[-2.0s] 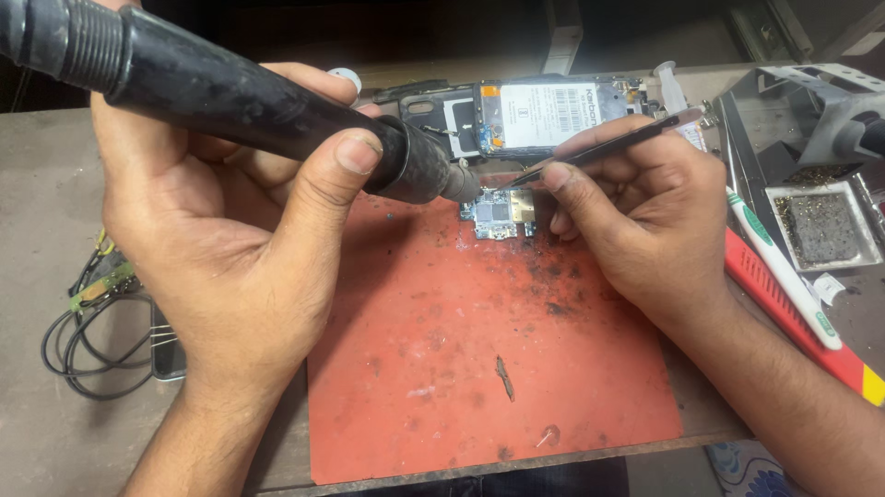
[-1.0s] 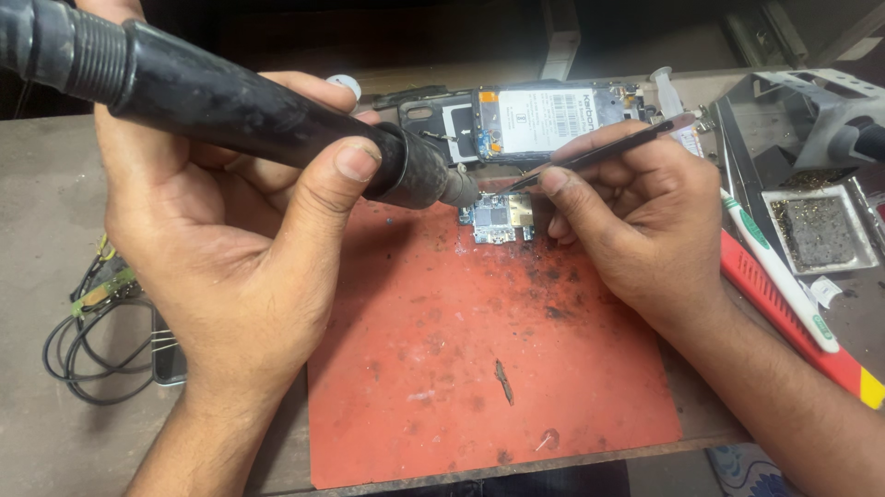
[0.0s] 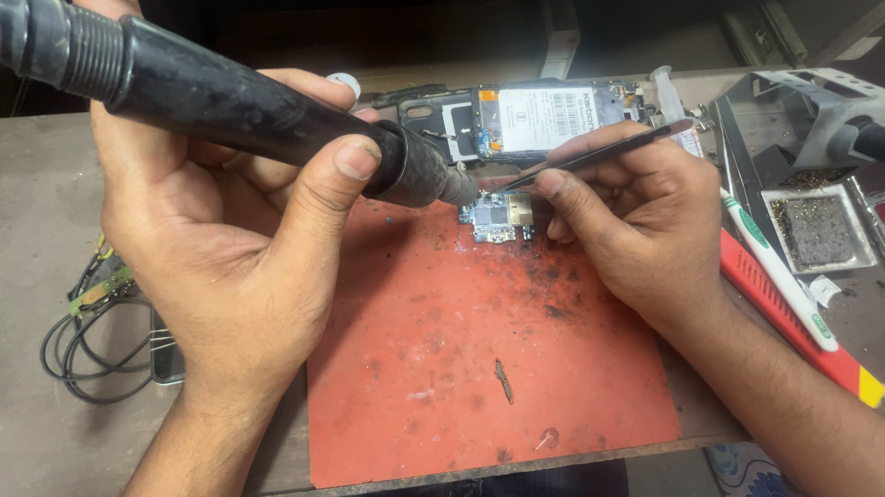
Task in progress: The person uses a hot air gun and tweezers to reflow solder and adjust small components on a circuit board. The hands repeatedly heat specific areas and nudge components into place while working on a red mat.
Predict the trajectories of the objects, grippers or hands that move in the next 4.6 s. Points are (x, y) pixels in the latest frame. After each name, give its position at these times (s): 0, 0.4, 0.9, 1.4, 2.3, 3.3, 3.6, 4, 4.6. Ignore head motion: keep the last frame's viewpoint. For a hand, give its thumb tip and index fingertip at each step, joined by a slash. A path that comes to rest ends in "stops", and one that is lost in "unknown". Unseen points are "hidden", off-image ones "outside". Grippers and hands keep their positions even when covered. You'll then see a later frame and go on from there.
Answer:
left hand: (351, 150)/(189, 26) (359, 132)/outside (352, 146)/(154, 11) (349, 156)/(195, 45) (351, 147)/(216, 60) (349, 153)/(208, 68) (347, 158)/(215, 69) (347, 145)/(168, 26) (354, 137)/outside

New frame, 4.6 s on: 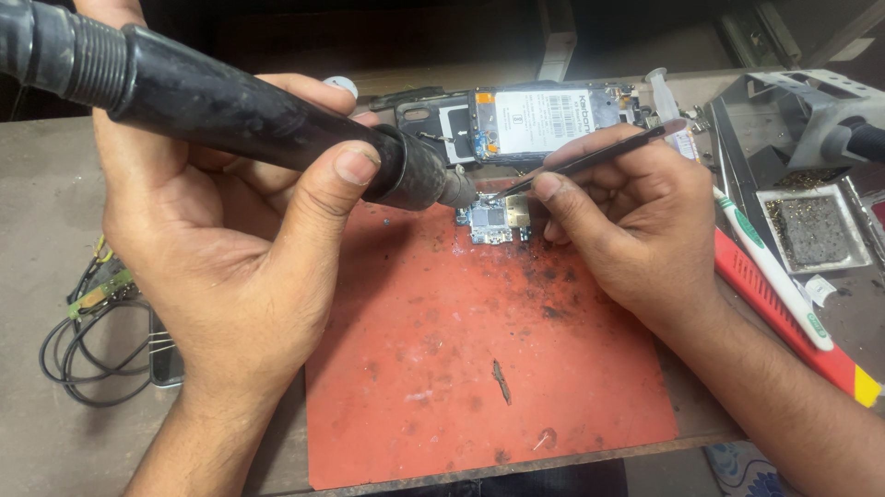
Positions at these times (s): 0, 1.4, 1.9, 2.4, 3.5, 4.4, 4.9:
metal tweezers: (586, 160) (598, 157) (625, 148) (694, 117) (627, 142) stops
left hand: (352, 141)/(142, 6) (351, 148)/(174, 30) (355, 143)/(144, 9) (356, 138)/(182, 31) (338, 129)/(107, 14) (357, 114)/outside (357, 123)/(121, 1)
right hand: (550, 180)/(550, 161) (554, 175)/(558, 157) (570, 164)/(582, 147) (644, 133)/(663, 110) (585, 159)/(589, 142) stops

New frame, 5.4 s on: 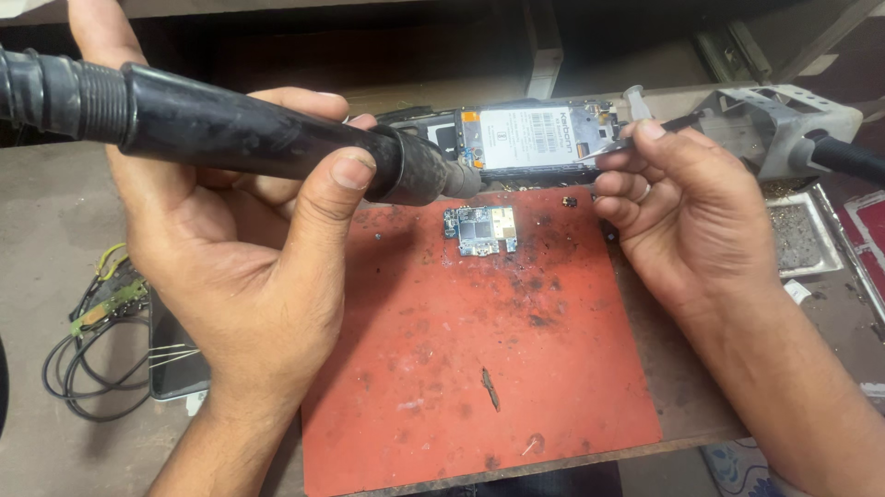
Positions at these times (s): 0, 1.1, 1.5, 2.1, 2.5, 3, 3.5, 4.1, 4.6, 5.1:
metal tweezers: (639, 138) (606, 155) (589, 149) (575, 161) (572, 163) (576, 162) (577, 159) (575, 163) (597, 162) (613, 174)
right hand: (657, 128)/(638, 140) (564, 173)/(565, 150) (547, 177)/(546, 158) (540, 182)/(539, 164) (537, 184)/(536, 166) (538, 179)/(538, 164) (536, 175)/(540, 169) (535, 176)/(540, 170) (549, 176)/(556, 167) (569, 179)/(572, 186)

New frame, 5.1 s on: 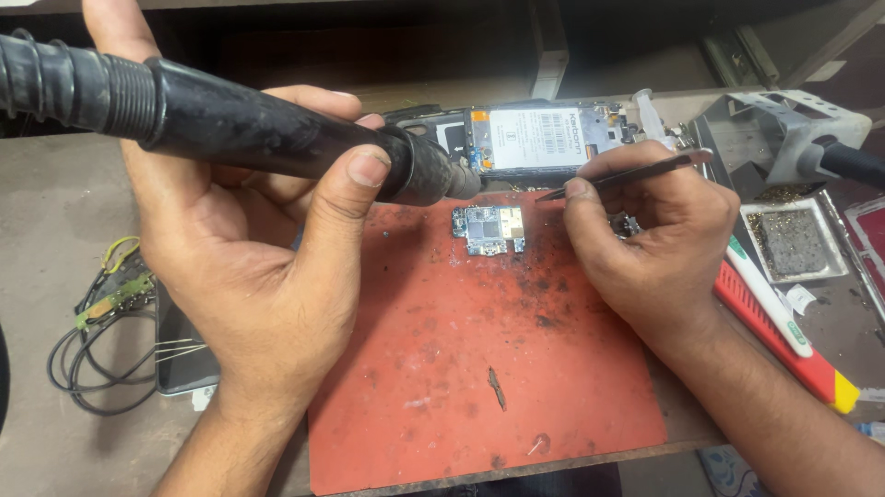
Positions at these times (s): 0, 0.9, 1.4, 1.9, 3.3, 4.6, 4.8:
metal tweezers: (625, 175) (620, 182) (628, 176) (618, 187) (666, 139) (644, 149) (652, 146)
right hand: (580, 179)/(583, 187) (588, 183)/(586, 182) (587, 175)/(561, 188) (585, 175)/(556, 200) (639, 143)/(631, 142) (613, 159)/(619, 158) (622, 155)/(626, 149)

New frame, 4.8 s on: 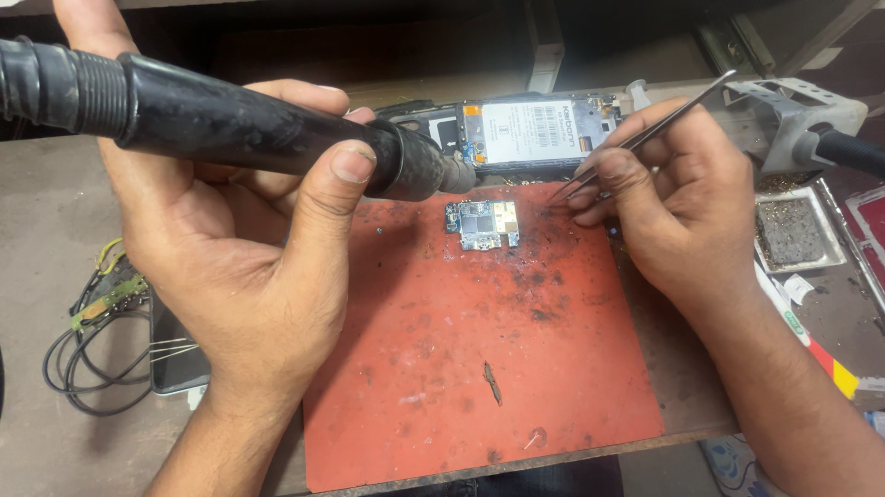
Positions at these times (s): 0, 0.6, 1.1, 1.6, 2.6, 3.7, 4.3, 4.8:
metal tweezers: (639, 139) (624, 146) stops
right hand: (610, 149)/(614, 143) (595, 158)/(596, 153) (595, 159)/(601, 147) (597, 162)/(600, 149) (595, 163)/(596, 149) (588, 164)/(592, 155) (581, 171)/(585, 166) (586, 158)/(591, 147)

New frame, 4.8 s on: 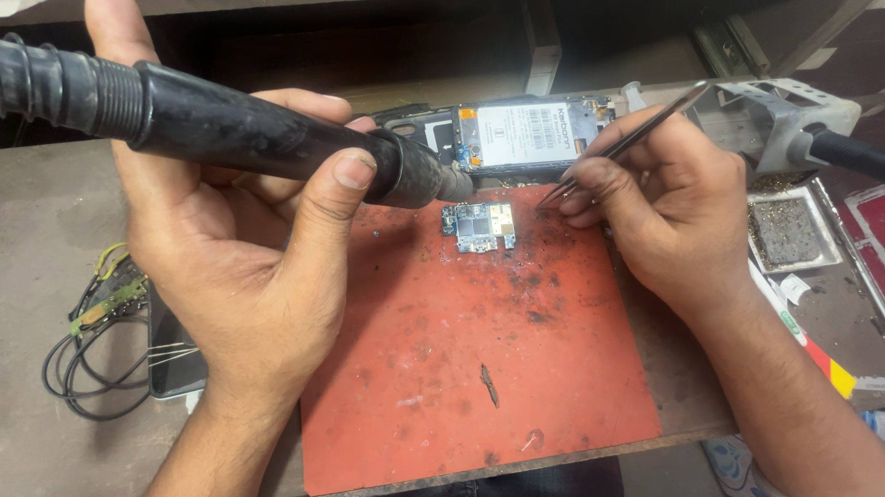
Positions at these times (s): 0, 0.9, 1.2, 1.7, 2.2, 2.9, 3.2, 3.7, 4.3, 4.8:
metal tweezers: (622, 145) (656, 138) (654, 139) (587, 143) (559, 158) (558, 164) (564, 163) (564, 164) (592, 158) (607, 155)
left hand: (355, 143)/(124, 19) (362, 145)/(116, 20) (359, 143)/(114, 18) (354, 153)/(186, 42) (352, 146)/(182, 33) (360, 156)/(177, 40) (355, 155)/(175, 42) (357, 156)/(168, 37) (358, 150)/(163, 31) (359, 149)/(142, 24)
right hand: (586, 159)/(591, 148) (683, 100)/(669, 126) (682, 97)/(668, 119) (550, 162)/(555, 147) (523, 177)/(533, 159) (521, 181)/(532, 165) (527, 175)/(539, 163) (522, 177)/(538, 162) (551, 167)/(568, 169) (567, 166)/(575, 163)

